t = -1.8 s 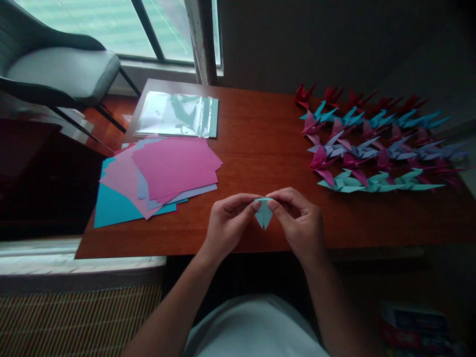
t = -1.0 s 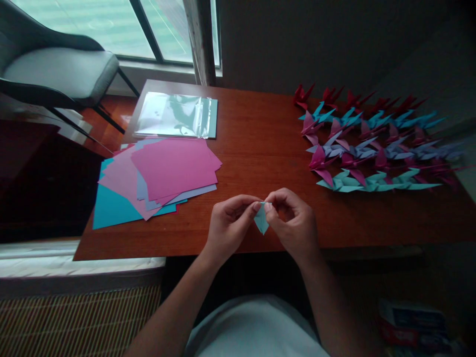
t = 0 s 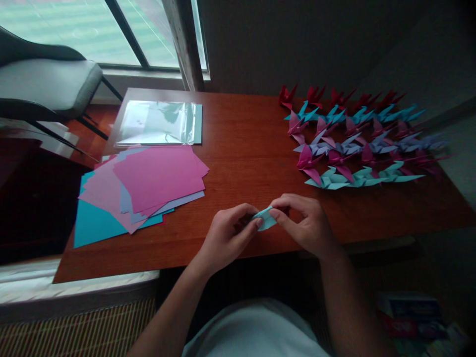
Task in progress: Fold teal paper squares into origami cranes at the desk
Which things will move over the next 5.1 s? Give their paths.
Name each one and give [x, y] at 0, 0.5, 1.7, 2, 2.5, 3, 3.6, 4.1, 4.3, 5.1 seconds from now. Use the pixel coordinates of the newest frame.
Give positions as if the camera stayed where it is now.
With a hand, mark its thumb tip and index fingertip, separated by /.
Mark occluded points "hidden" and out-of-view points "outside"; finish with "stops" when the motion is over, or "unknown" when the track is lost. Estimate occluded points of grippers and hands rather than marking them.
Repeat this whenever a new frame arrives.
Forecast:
light teal origami crane: [266, 218] [269, 216] [249, 213] [247, 205] [243, 202] [242, 198] [244, 196] [244, 198] [245, 198] [252, 198]
left hand: [263, 222]/[262, 226] [262, 219]/[259, 224] [243, 205]/[245, 217] [242, 203]/[246, 213] [253, 210]/[251, 209] [254, 210]/[253, 208] [254, 208]/[250, 210] [257, 211]/[253, 208] [258, 213]/[252, 209] [257, 213]/[256, 211]
right hand: [270, 212]/[270, 217] [278, 209]/[278, 213] [262, 215]/[263, 220] [262, 208]/[260, 213] [261, 210]/[257, 200] [260, 211]/[253, 209] [251, 218]/[252, 213] [253, 216]/[253, 211] [256, 216]/[254, 211] [265, 206]/[259, 209]

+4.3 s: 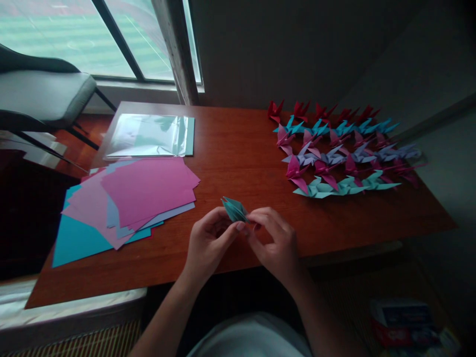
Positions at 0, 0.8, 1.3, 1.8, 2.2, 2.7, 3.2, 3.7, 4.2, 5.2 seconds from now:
light teal origami crane: [235, 210] [242, 210] [242, 211] [241, 209] [242, 212] [243, 215] [246, 220] [248, 221] stops
left hand: [247, 225]/[242, 221] [246, 224]/[246, 222] [246, 227]/[246, 222] [244, 222]/[235, 212] [245, 224]/[241, 222] [246, 229]/[241, 224] [248, 230]/[244, 231] [251, 233]/[250, 234] [252, 235]/[250, 237] [250, 235]/[247, 238]
right hand: [246, 227]/[243, 223] [255, 218]/[249, 220] [253, 218]/[246, 222] [251, 220]/[246, 222] [250, 224]/[246, 224] [248, 224]/[245, 225] [244, 223]/[245, 228] [249, 219]/[250, 224] [250, 214]/[250, 219] [251, 214]/[251, 212]

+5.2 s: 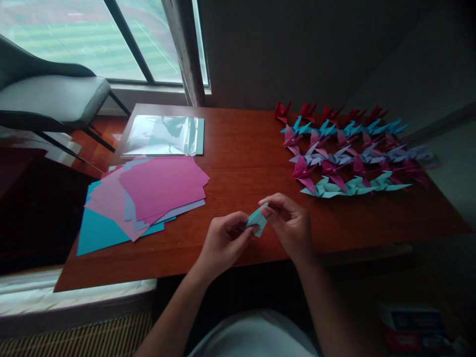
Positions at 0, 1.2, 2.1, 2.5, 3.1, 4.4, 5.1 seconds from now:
light teal origami crane: [258, 220] [254, 215] [256, 233] [259, 224] [260, 220] [254, 208] [256, 209]
left hand: [259, 231]/[256, 234] [258, 226]/[255, 229] [259, 229]/[254, 244] [261, 232]/[259, 239] [261, 229]/[261, 234] [259, 223]/[255, 224] [258, 225]/[257, 227]
right hand: [260, 210]/[259, 208] [255, 215]/[256, 219] [253, 221]/[254, 224] [258, 214]/[258, 218] [263, 209]/[262, 211] [256, 215]/[256, 218] [258, 214]/[262, 206]

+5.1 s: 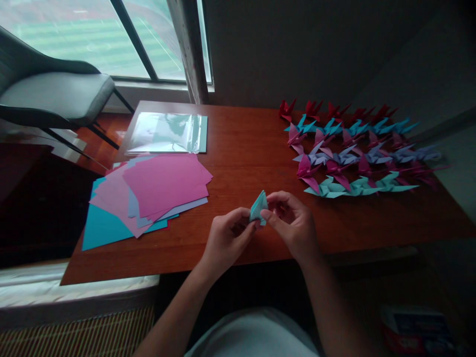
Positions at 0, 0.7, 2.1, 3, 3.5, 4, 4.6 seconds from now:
left hand: [261, 224]/[260, 226] [259, 225]/[262, 228] [255, 217]/[258, 216] [254, 217]/[256, 212] [256, 219]/[261, 220] [249, 214]/[260, 219] [262, 224]/[266, 224]
right hand: [261, 213]/[266, 205] [262, 213]/[265, 214] [260, 223]/[248, 219] [258, 221]/[249, 217] [259, 208]/[257, 205] [259, 208]/[258, 205] [264, 210]/[258, 205]

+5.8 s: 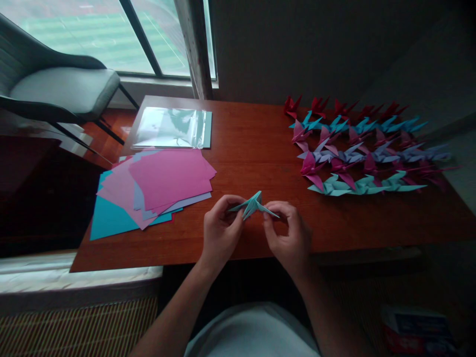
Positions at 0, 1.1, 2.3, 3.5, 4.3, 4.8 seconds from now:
light teal origami crane: [253, 205] [259, 224] [257, 236] [265, 239] [264, 232] [266, 233]
left hand: [250, 209]/[246, 206] [255, 229]/[258, 235] [239, 246]/[236, 257] [253, 239]/[242, 251] [261, 230]/[259, 238] [262, 231]/[256, 239]
right hand: [267, 216]/[265, 209] [265, 224]/[258, 229] [280, 232]/[279, 245] [282, 235]/[278, 241] [271, 229]/[267, 237] [277, 227]/[274, 233]

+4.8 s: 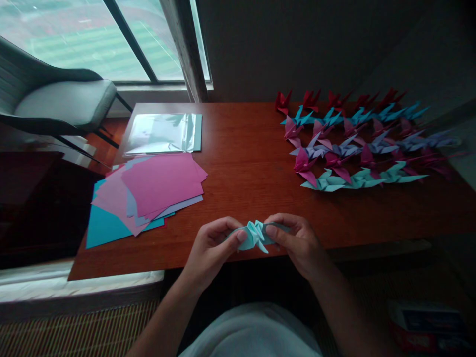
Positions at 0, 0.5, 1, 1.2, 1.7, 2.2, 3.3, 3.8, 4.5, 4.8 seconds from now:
light teal origami crane: [255, 235] [256, 237] [258, 237] [258, 233] [256, 241] [255, 234] [255, 246] [257, 260] [256, 255] [257, 249]
left hand: [249, 233]/[245, 241] [246, 235]/[243, 244] [256, 253]/[255, 253] [257, 246]/[256, 248] [248, 252]/[247, 263] [248, 245]/[248, 252] [232, 249]/[233, 262] [234, 264]/[238, 294] [255, 255]/[248, 265] [254, 251]/[246, 262]
right hand: [265, 228]/[263, 235] [271, 226]/[272, 237] [275, 223]/[270, 232] [277, 227]/[271, 234] [271, 222]/[273, 246] [278, 218]/[276, 245] [288, 237]/[275, 260] [293, 243]/[282, 272] [271, 252]/[266, 261] [264, 250]/[263, 255]

